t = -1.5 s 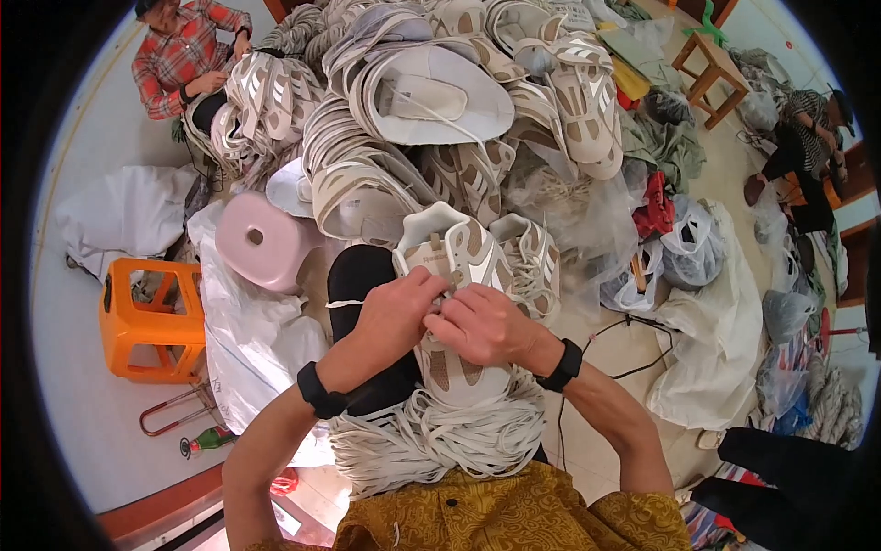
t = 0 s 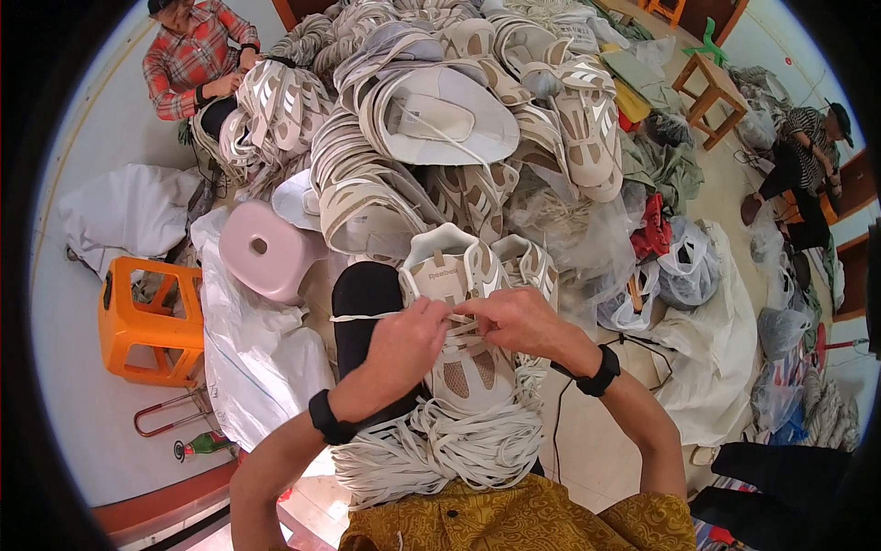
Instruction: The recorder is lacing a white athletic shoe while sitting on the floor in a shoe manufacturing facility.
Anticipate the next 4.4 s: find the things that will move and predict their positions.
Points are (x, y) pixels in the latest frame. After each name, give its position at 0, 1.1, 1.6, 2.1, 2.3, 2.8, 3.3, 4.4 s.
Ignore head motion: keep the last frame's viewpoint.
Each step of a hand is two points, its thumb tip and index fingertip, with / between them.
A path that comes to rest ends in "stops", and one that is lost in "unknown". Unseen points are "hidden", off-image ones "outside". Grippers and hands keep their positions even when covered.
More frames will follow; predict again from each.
white flat shoelace: (457, 328) (454, 338) (454, 336) (443, 343) (453, 339) (473, 330) (349, 371) (438, 342)
left hand: (448, 330)/(448, 317) (387, 330)/(393, 320) (289, 269)/(306, 249) (129, 325)/(132, 319) (118, 344)/(123, 337) (118, 403)/(120, 401) (87, 420)/(89, 415) (425, 330)/(423, 324)
right hand: (488, 329)/(463, 312) (515, 333)/(509, 321) (671, 254)/(658, 241) (793, 217)/(782, 219) (789, 225)/(783, 231) (790, 234)/(783, 231) (865, 286)/(863, 274) (456, 338)/(454, 335)

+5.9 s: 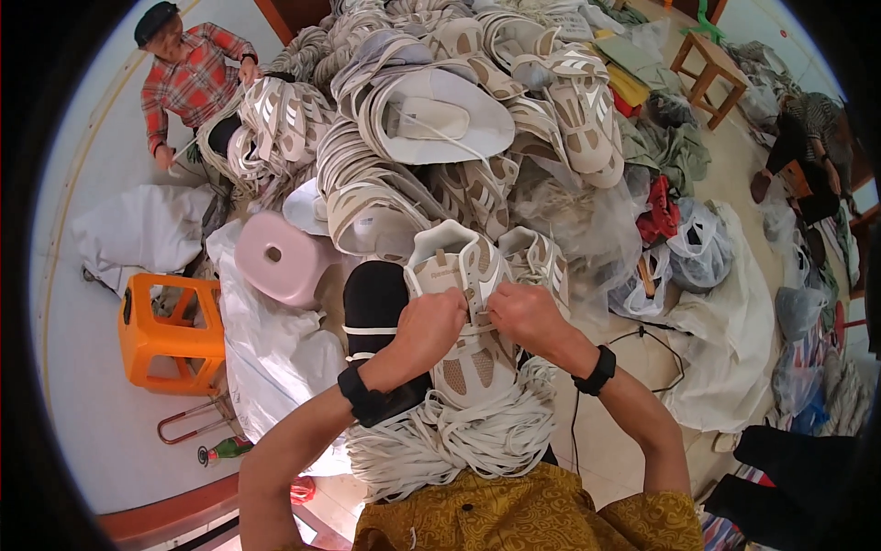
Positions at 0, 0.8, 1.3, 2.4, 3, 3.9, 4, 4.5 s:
white flat shoelace: (475, 325) (471, 332) (457, 331) (468, 324) (464, 324) (469, 325) (471, 324) (459, 326)
left hand: (461, 308)/(455, 308) (466, 311)/(475, 308) (430, 330)/(430, 334) (236, 297)/(235, 293) (428, 336)/(433, 318) (451, 331)/(450, 324) (452, 335)/(451, 328) (415, 331)/(411, 321)
right hand: (495, 312)/(501, 312) (491, 319)/(498, 318) (481, 323)/(480, 306) (731, 253)/(733, 257) (508, 306)/(499, 301) (493, 322)/(491, 307) (493, 316)/(493, 307) (503, 320)/(492, 315)

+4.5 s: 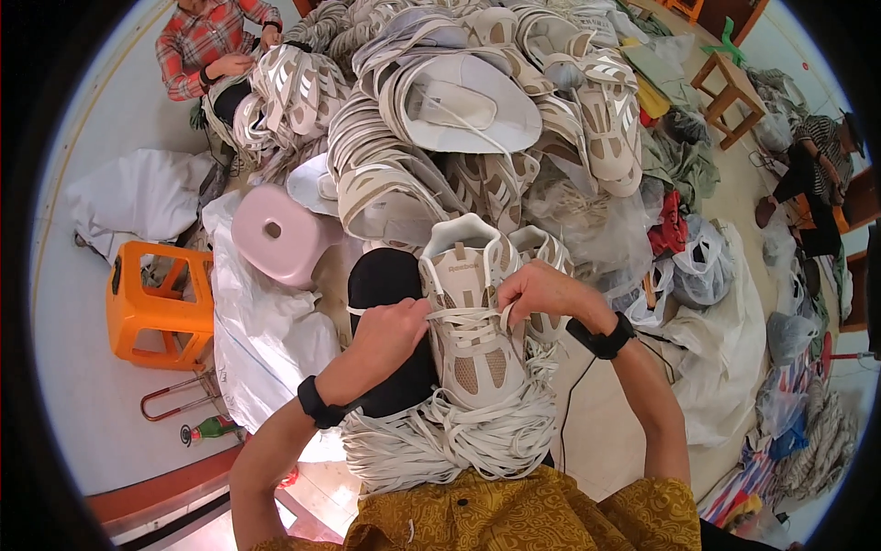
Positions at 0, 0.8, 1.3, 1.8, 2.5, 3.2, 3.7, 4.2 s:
left hand: (423, 325)/(420, 314) (363, 293)/(363, 286) (362, 272)/(364, 265) (376, 281)/(378, 277) (345, 309)/(348, 304) (321, 290)/(334, 275) (255, 269)/(269, 254) (244, 269)/(260, 256)
right hand: (515, 321)/(504, 315) (612, 252)/(605, 242) (498, 314)/(492, 310) (506, 312)/(508, 308) (522, 301)/(524, 303) (674, 225)/(665, 211) (618, 304)/(613, 274) (541, 357)/(526, 351)

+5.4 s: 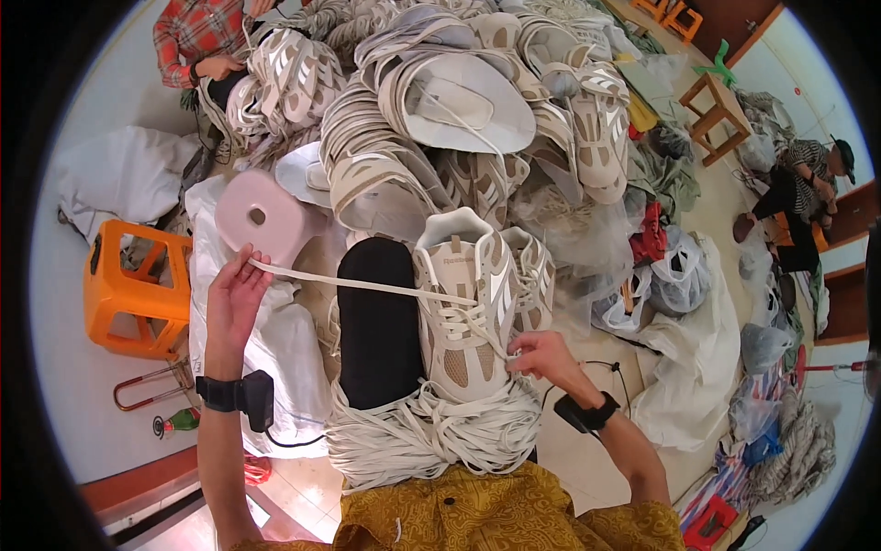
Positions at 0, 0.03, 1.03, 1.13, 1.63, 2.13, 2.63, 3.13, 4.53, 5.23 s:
white flat shoelace: (461, 315) (462, 315) (462, 313) (464, 314) (465, 314) (454, 310) (451, 319) (496, 325) (465, 320) (462, 320)
left hand: (234, 258)/(251, 246) (235, 258)/(252, 246) (207, 273)/(222, 255) (209, 272)/(225, 257) (207, 269)/(222, 255) (198, 276)/(210, 260) (125, 306)/(130, 296) (95, 300)/(98, 294) (427, 320)/(426, 311) (459, 297)/(452, 294)
right hand: (513, 364)/(513, 358) (509, 364)/(508, 358) (542, 278)/(540, 236) (513, 285)/(512, 244) (518, 280)/(510, 275) (722, 143)/(707, 125) (815, 256)/(811, 243) (840, 319)/(839, 308) (495, 301)/(490, 294) (484, 306)/(491, 304)

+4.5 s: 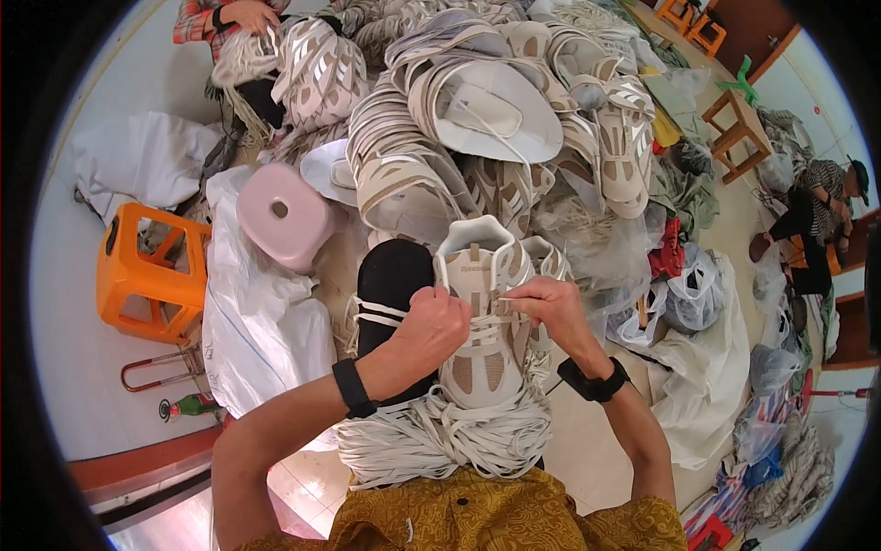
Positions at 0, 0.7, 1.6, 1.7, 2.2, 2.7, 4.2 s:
left hand: (446, 323)/(445, 315) (479, 302)/(472, 299) (480, 308)/(480, 307) (470, 309)/(468, 307) (347, 268)/(367, 258) (155, 270)/(157, 263) (442, 313)/(439, 302)
right hand: (514, 308)/(509, 301) (503, 313)/(510, 311) (506, 316)/(509, 307) (505, 318)/(507, 307) (534, 317)/(527, 310) (775, 265)/(770, 256) (501, 316)/(492, 302)

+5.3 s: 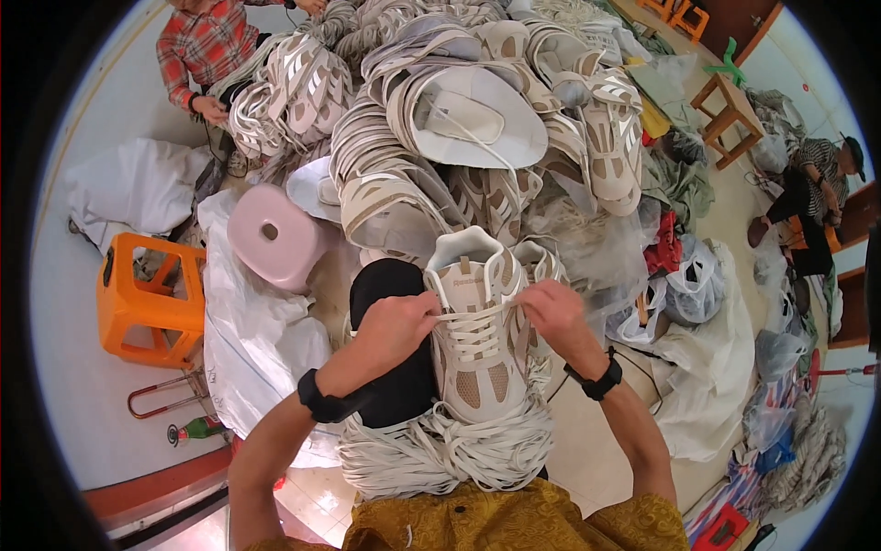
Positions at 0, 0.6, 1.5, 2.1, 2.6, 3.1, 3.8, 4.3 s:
left hand: (431, 320)/(433, 311) (464, 322)/(465, 316) (475, 324)/(471, 319) (465, 330)/(468, 322) (470, 332)/(469, 327) (473, 332)/(468, 331) (484, 329)/(484, 322) (414, 325)/(404, 320)
right hand: (528, 306)/(525, 293) (508, 321)/(499, 312) (501, 324)/(499, 308) (491, 327)/(499, 326) (502, 333)/(495, 315) (493, 324)/(493, 315) (497, 336)/(485, 319) (502, 331)/(502, 323)

